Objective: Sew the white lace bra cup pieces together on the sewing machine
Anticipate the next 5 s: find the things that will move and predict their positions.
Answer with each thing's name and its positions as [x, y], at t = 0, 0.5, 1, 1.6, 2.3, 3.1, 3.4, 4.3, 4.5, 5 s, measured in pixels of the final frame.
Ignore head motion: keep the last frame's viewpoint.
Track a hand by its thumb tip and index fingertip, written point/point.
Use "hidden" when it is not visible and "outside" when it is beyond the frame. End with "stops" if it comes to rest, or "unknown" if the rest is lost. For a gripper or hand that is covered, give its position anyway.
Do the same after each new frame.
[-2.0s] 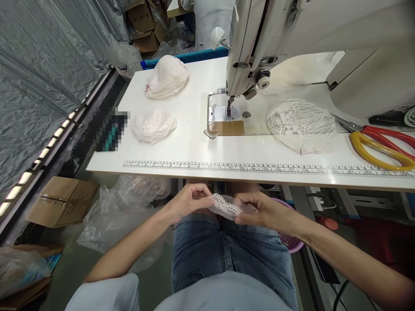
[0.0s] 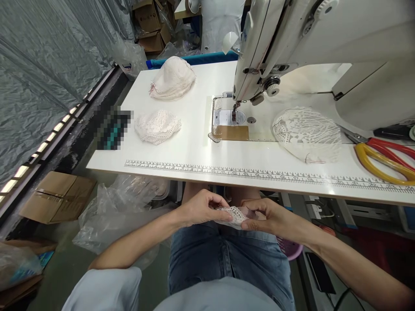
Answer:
white lace cup piece with mesh lining: [233, 217] [230, 213] [228, 214] [227, 217] [231, 215] [232, 219] [230, 218] [216, 143] [216, 139] [223, 131]
left hand: [239, 219]/[233, 218] [226, 206]/[219, 206] [222, 202]/[208, 201] [226, 211]/[213, 209] [232, 209]/[220, 210] [230, 215]/[228, 217] [229, 212]/[227, 214] [236, 129]/[234, 132] [234, 126]/[229, 127] [227, 126]/[228, 130]
right hand: [239, 224]/[246, 228] [248, 225]/[250, 228] [246, 232]/[248, 229] [239, 227]/[241, 233] [233, 218]/[243, 227] [236, 226]/[238, 226] [228, 213]/[234, 219] [256, 128]/[239, 131] stops

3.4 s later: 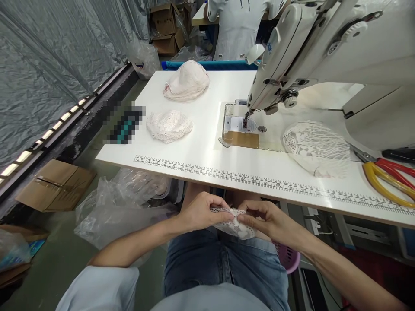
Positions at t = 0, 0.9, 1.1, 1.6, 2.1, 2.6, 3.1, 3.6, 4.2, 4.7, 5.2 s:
white lace cup piece with mesh lining: [237, 223] [227, 147] [227, 143] [234, 136] [231, 121] [229, 119] [230, 118] [233, 111] [230, 114] stops
flat oval white lace piece: [316, 149] [316, 149] [316, 149] [316, 149] [316, 149] [316, 149] [316, 149] [316, 149] [303, 148] [294, 144] [279, 142]
left hand: [236, 216]/[233, 219] [248, 135]/[245, 138] [245, 132]/[240, 133] [239, 132]/[238, 136] [236, 124]/[243, 127] [246, 132]/[244, 135] [244, 130]/[248, 133] [253, 128]/[259, 128] [247, 130]/[249, 134] stops
right hand: [236, 217]/[240, 224] [269, 137]/[250, 138] [265, 137]/[249, 137] [266, 136]/[249, 137] [259, 136]/[249, 133] [259, 137]/[251, 136] [258, 141]/[250, 139] [260, 146]/[255, 143] [285, 136]/[279, 142] [271, 134]/[265, 136] [260, 134]/[251, 132]

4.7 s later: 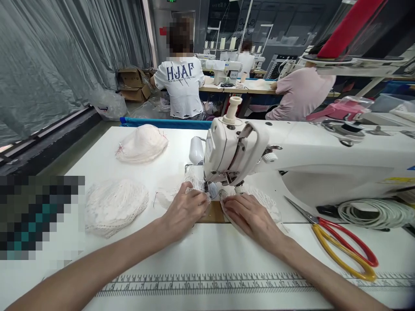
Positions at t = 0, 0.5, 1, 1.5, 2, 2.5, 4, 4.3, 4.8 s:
flat oval white lace piece: [252, 206] [237, 199] [236, 199] stops
right hand: [230, 209]/[225, 208] [220, 207]/[211, 202] [220, 209]/[211, 200] [220, 209]/[212, 200] [219, 208]/[210, 198] [219, 206]/[210, 199] [219, 212]/[210, 210] [220, 210]/[210, 208] [223, 202]/[215, 202]

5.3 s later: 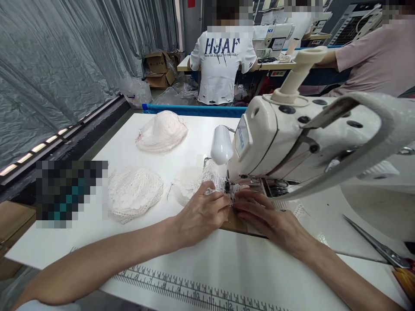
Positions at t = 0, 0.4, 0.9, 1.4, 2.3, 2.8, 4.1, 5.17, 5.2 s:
white lace cup piece with mesh lining: [204, 178] [204, 178] [203, 178] [204, 178] [201, 176] [210, 183] [249, 219] [240, 206] [241, 206]
flat oval white lace piece: [268, 205] [268, 205] [268, 205] [268, 205] [272, 200] [292, 215] [323, 220] stops
left hand: [229, 210]/[228, 211] [232, 212]/[229, 210] [233, 213]/[229, 212] [233, 213]/[229, 211] [233, 213]/[222, 208] [211, 175]/[214, 176] [220, 206]/[225, 209] [218, 211]/[234, 217] [219, 210]/[234, 217]
right hand: [246, 210]/[233, 203] [244, 211]/[234, 205] [243, 211]/[234, 203] [243, 220]/[233, 208] [241, 218]/[231, 205] [277, 213]/[269, 203] [251, 202]/[237, 190] [238, 230]/[238, 224] [238, 227]/[237, 223]

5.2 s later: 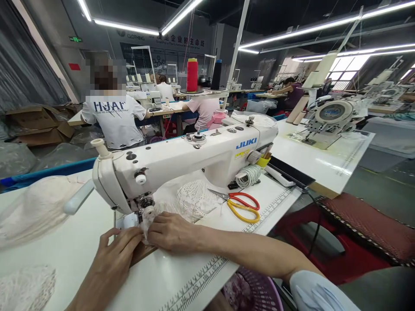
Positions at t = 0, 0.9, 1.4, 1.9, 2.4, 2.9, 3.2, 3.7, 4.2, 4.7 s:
white lace cup piece with mesh lining: [148, 225] [154, 222] [149, 223] [149, 224] [151, 222] [147, 221] [145, 218] [145, 217] [145, 216] [138, 226]
left hand: [129, 242]/[146, 237] [139, 238]/[145, 238] [132, 237]/[139, 238] [130, 237]/[136, 242] [132, 243]/[142, 238] [133, 240]/[142, 231] [131, 232]/[140, 223] [132, 235]/[141, 223] [129, 233]/[138, 225] [124, 247]/[137, 226]
right hand: [148, 243]/[151, 241] [152, 242]/[150, 246] [157, 244]/[152, 251] [156, 244]/[155, 252] [151, 259]/[154, 258] [144, 264]/[145, 237] [143, 252]/[145, 226] [144, 262]/[144, 235] [143, 258]/[144, 233] [143, 239]/[145, 244]

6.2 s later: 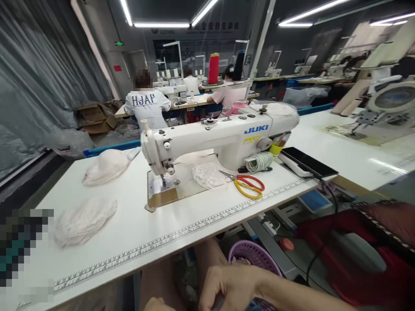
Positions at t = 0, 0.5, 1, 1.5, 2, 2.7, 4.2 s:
white lace cup piece with mesh lining: hidden hidden hidden [169, 285] [168, 307] [167, 307] outside
flat oval white lace piece: [209, 175] [209, 175] [185, 205] outside [182, 305] [182, 294] outside
right hand: outside [193, 201]/[193, 198] [183, 204]/[183, 209] outside [170, 295]/[174, 291] [177, 299]/[178, 290] outside

